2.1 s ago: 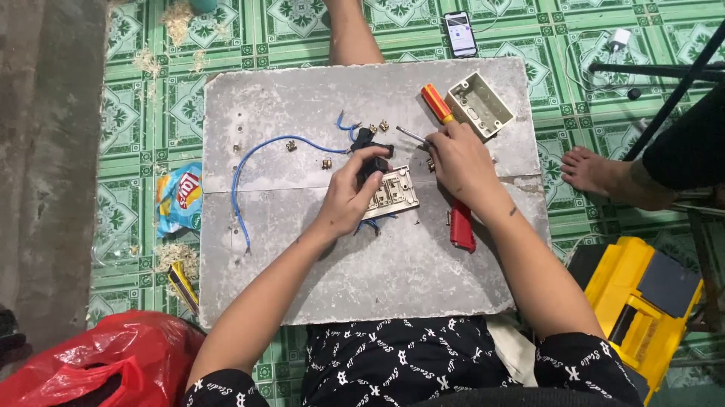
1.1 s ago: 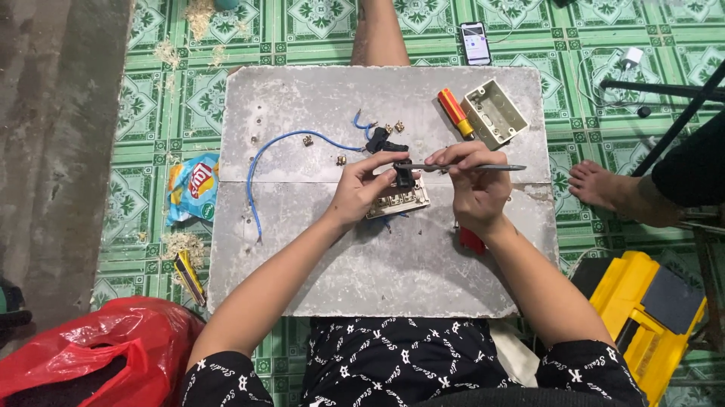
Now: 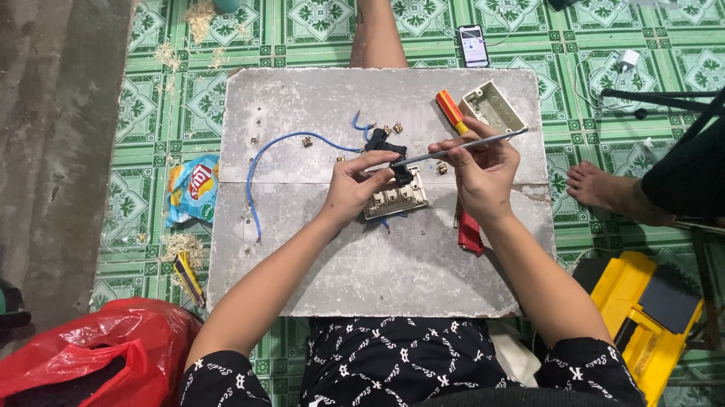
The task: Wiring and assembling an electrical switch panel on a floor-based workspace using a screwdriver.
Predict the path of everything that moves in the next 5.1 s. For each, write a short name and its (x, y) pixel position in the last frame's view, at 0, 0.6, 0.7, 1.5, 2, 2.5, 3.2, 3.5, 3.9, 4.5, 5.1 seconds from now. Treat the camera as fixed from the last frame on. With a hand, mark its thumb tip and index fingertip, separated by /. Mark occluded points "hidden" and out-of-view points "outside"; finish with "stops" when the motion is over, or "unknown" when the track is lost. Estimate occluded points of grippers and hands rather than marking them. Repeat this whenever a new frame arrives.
right hand: (452, 149)/(468, 118) (466, 137)/(464, 134) (458, 144)/(462, 124) (459, 134)/(467, 135) (448, 143)/(473, 126) (465, 133)/(469, 135) (445, 142)/(472, 113) (458, 130)/(467, 129) (450, 136)/(463, 124) (451, 132)/(467, 131) (445, 142)/(469, 113)

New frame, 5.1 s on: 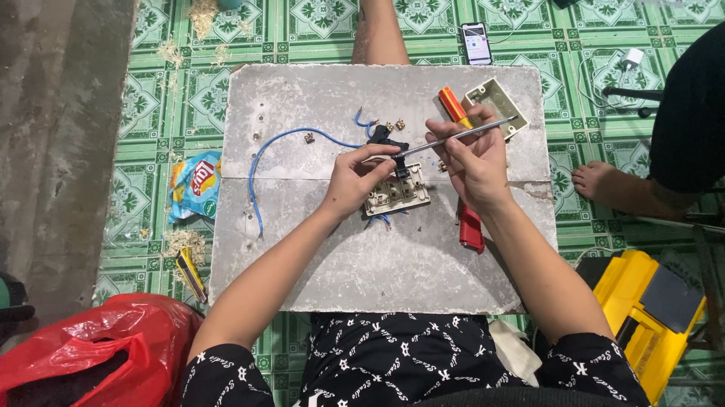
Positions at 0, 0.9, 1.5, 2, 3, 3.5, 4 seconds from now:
metal screwdriver shaft: (457, 137) (454, 135) (489, 128) (435, 168) (429, 165) (426, 163) (454, 157)
right hand: (447, 140)/(472, 112) (441, 142)/(460, 112) (465, 133)/(475, 125) (410, 167)/(405, 159) (412, 174)/(408, 166) (412, 166)/(411, 157) (456, 141)/(435, 131)

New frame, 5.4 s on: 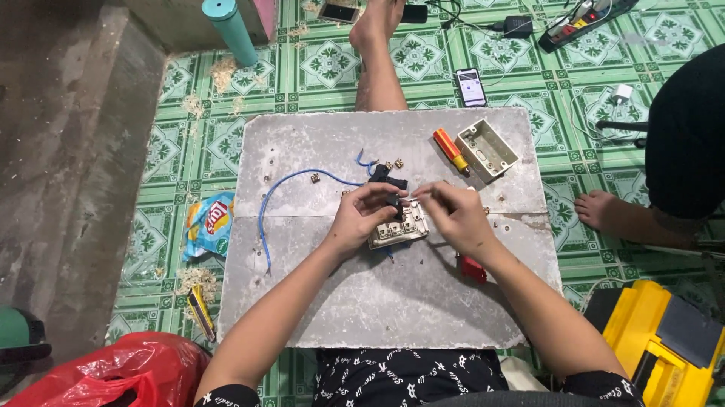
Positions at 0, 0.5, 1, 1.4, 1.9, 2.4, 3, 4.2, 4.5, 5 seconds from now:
metal screwdriver shaft: (425, 198) hidden hidden hidden hidden (413, 196) (426, 199) (444, 200) stops
cream switch panel plate: (398, 225) (398, 225) (398, 225) (398, 225) (398, 225) (397, 224) (397, 216) (369, 173) (373, 185) (371, 181)
black switch module: (397, 208) (394, 204) (395, 205) hidden hidden hidden hidden (377, 220) (413, 189) (414, 187)
left hand: (398, 210)/(397, 188) (398, 215)/(396, 190) (399, 216)/(397, 193) (398, 217)/(402, 205) (384, 202)/(386, 192) (400, 250)/(396, 207) (390, 215)/(399, 226) (365, 196)/(364, 166) (380, 212)/(371, 179) (374, 201)/(364, 163)
right hand: (417, 197)/(422, 206) (406, 212)/(402, 200) (409, 212)/(405, 203) (420, 199)/(416, 191) (431, 205)/(418, 179) (425, 207)/(417, 192) (431, 186)/(420, 183) (390, 228)/(386, 213) (424, 198)/(424, 185) (393, 231)/(393, 226)

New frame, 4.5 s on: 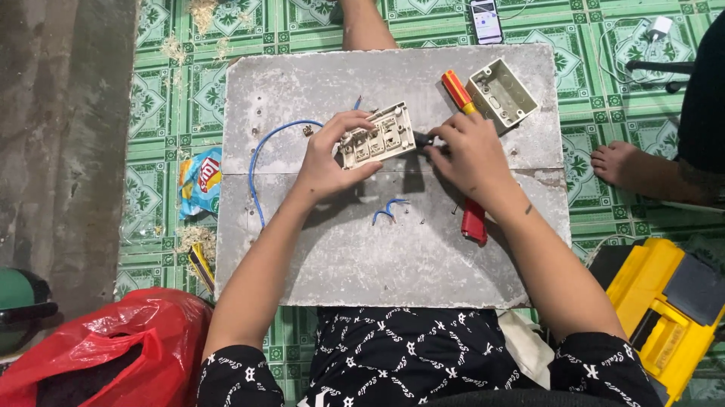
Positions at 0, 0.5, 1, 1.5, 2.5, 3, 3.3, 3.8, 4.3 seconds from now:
cream switch panel plate: (376, 137) (373, 132) (376, 138) (387, 154) (400, 175) stops
left hand: (383, 168)/(374, 129) (377, 154)/(366, 110) (380, 161)/(371, 113) (387, 181)/(389, 127) (396, 169)/(403, 164) (398, 166)/(399, 159) (397, 165)/(398, 160) stops
right hand: (433, 150)/(433, 135) (398, 186)/(398, 181) (396, 178)/(403, 173) (430, 185)/(430, 180) (412, 166)/(412, 159) (408, 166)/(406, 159) stops

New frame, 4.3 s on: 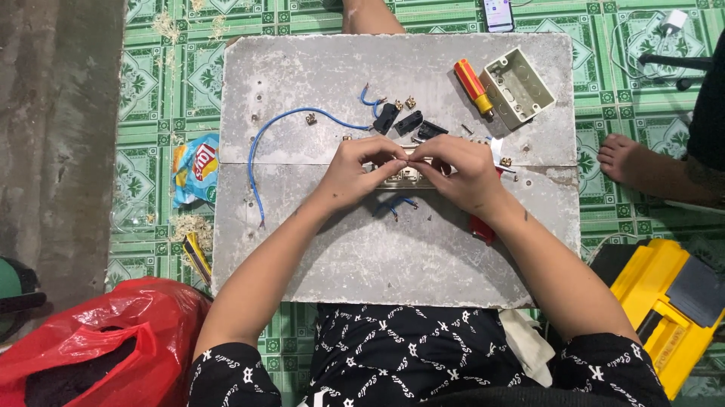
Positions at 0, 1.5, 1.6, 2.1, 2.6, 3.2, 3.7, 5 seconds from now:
cream switch panel plate: (408, 170) (408, 163) (406, 163) (407, 159) (408, 152) (410, 144) stops
left hand: (400, 162)/(405, 159) (395, 191)/(407, 132) (395, 191)/(406, 134) (397, 190)/(404, 129) (402, 178)/(399, 119) (394, 176)/(388, 103) (400, 166)/(397, 121) (400, 159)/(394, 136)
right hand: (415, 156)/(411, 157) (413, 177)/(412, 171) (412, 178)/(411, 171) (412, 175)/(409, 169) (412, 166)/(409, 162) (413, 169)/(420, 122) (409, 168)/(417, 127) (408, 168)/(413, 134)

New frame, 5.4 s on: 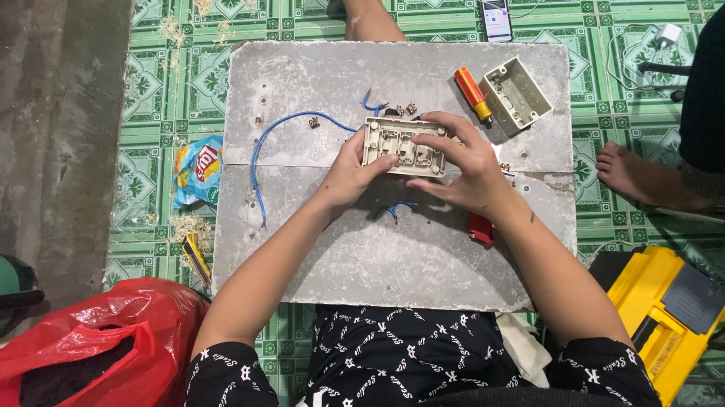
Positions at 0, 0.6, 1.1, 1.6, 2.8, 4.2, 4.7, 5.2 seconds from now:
cream switch panel plate: (404, 147) (404, 149) (404, 150) (402, 150) (401, 149) (336, 102) (341, 105) (345, 110)
left hand: (399, 163)/(395, 136) (396, 166)/(395, 137) (398, 167)/(393, 141) (391, 168)/(389, 137) (388, 170)/(389, 145) (305, 108)/(316, 94) (310, 106)/(320, 94) (316, 111)/(327, 95)
right hand: (408, 176)/(413, 138) (408, 174)/(408, 140) (406, 174)/(407, 143) (406, 174)/(407, 144) (403, 171)/(403, 144) (412, 177)/(407, 170) (411, 178)/(407, 169) (416, 174)/(412, 164)

